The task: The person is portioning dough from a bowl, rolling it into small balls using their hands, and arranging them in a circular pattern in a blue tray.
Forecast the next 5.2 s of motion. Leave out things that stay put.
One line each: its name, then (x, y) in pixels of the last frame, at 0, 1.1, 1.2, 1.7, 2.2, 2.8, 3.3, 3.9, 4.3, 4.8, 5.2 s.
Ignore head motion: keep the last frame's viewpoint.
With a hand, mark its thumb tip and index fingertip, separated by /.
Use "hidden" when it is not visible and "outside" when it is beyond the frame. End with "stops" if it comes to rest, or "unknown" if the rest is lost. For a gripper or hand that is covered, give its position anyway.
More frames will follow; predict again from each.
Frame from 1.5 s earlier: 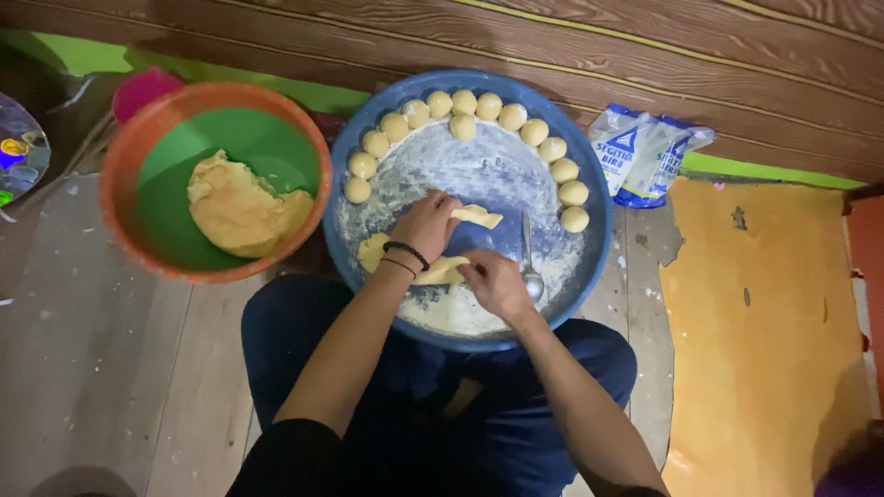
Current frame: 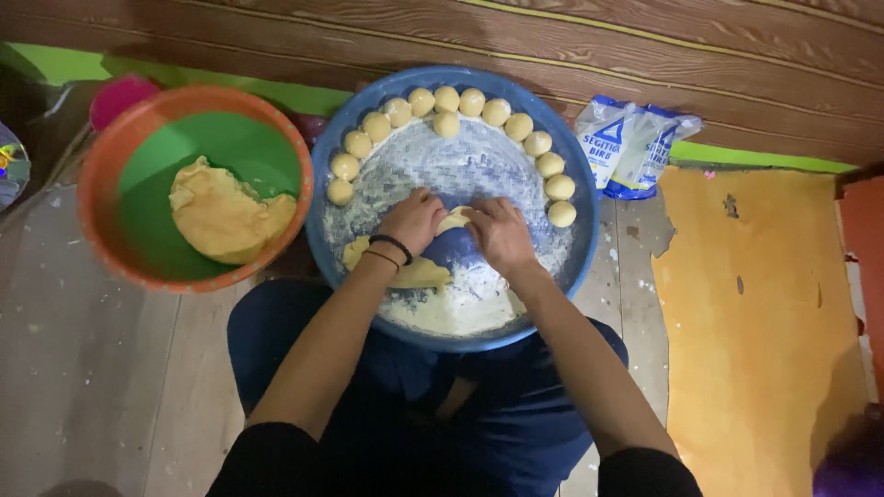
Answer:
small piece of yellow dough: (454, 220) (462, 216) (461, 212) (460, 210) (473, 216) (468, 209) (473, 208) (465, 216) (465, 214) (465, 204) (463, 212)
left hand: (446, 210)/(437, 214) (463, 211)/(459, 205) (456, 207)/(456, 205) (457, 207)/(450, 208) (460, 238)/(453, 222) (453, 245)/(453, 234) (467, 225)/(456, 216) (454, 236)/(450, 237) (459, 231)/(454, 226) (462, 225)/(454, 233) (449, 232)/(451, 210)
right hand: (468, 226)/(466, 215) (471, 222)/(471, 211) (467, 220)/(462, 206) (476, 224)/(469, 199) (497, 201)/(498, 191) (464, 242)/(459, 231) (471, 248)/(477, 226) (467, 241)/(469, 225) (466, 241)/(464, 226) (468, 237)/(465, 221) (465, 237)/(468, 216)

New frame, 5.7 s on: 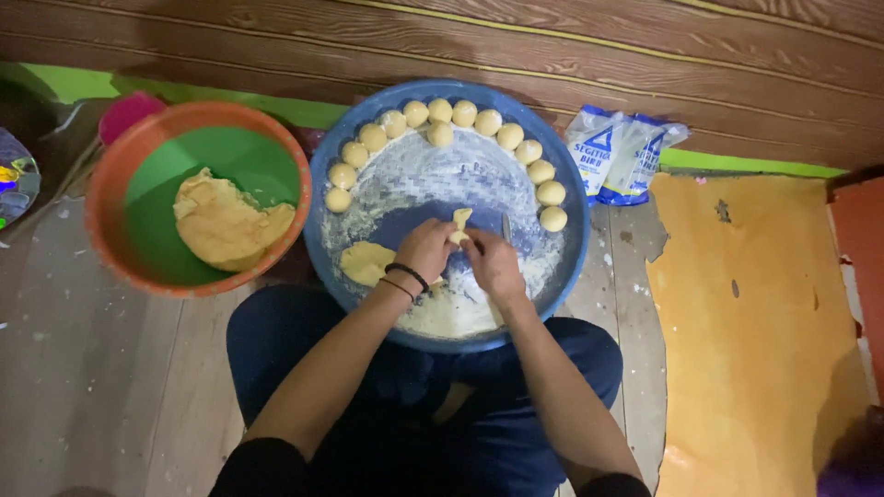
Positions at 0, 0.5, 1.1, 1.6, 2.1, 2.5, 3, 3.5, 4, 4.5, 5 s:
small piece of yellow dough: (460, 229) (459, 228) (465, 218) (459, 231) (461, 232) (459, 237) (446, 241) (439, 237) (452, 231) (459, 235) (445, 240)
left hand: (452, 243)/(453, 229) (455, 224)/(449, 220) (456, 209)/(451, 217) (448, 236)/(445, 236) (458, 218)/(453, 226) (450, 239)/(449, 231) (448, 244)/(444, 247) (445, 244)/(439, 240) (451, 238)/(447, 215) (461, 252)/(457, 244) (440, 235)/(440, 238)
right hand: (461, 242)/(462, 234) (459, 242)/(460, 229) (466, 233)/(474, 213) (463, 244)/(463, 229) (463, 232)/(469, 224) (466, 232)/(467, 232) (454, 212)/(448, 247) (441, 202)/(435, 229) (456, 183)/(448, 205) (493, 201)/(481, 225) (457, 211)/(450, 240)

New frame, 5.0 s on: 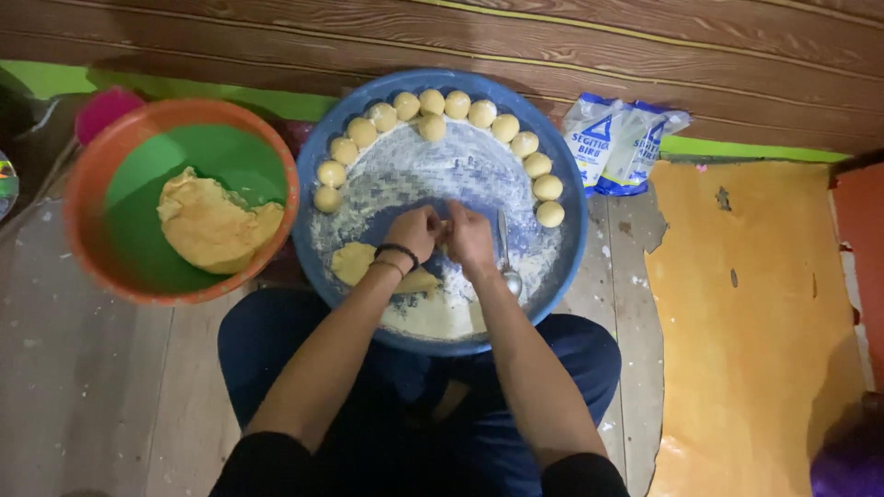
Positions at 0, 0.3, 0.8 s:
left hand: (437, 227)/(436, 230) (440, 232)/(442, 232) (448, 244)/(441, 232)
right hand: (454, 202)/(447, 232) (454, 196)/(448, 221) (457, 178)/(453, 206)

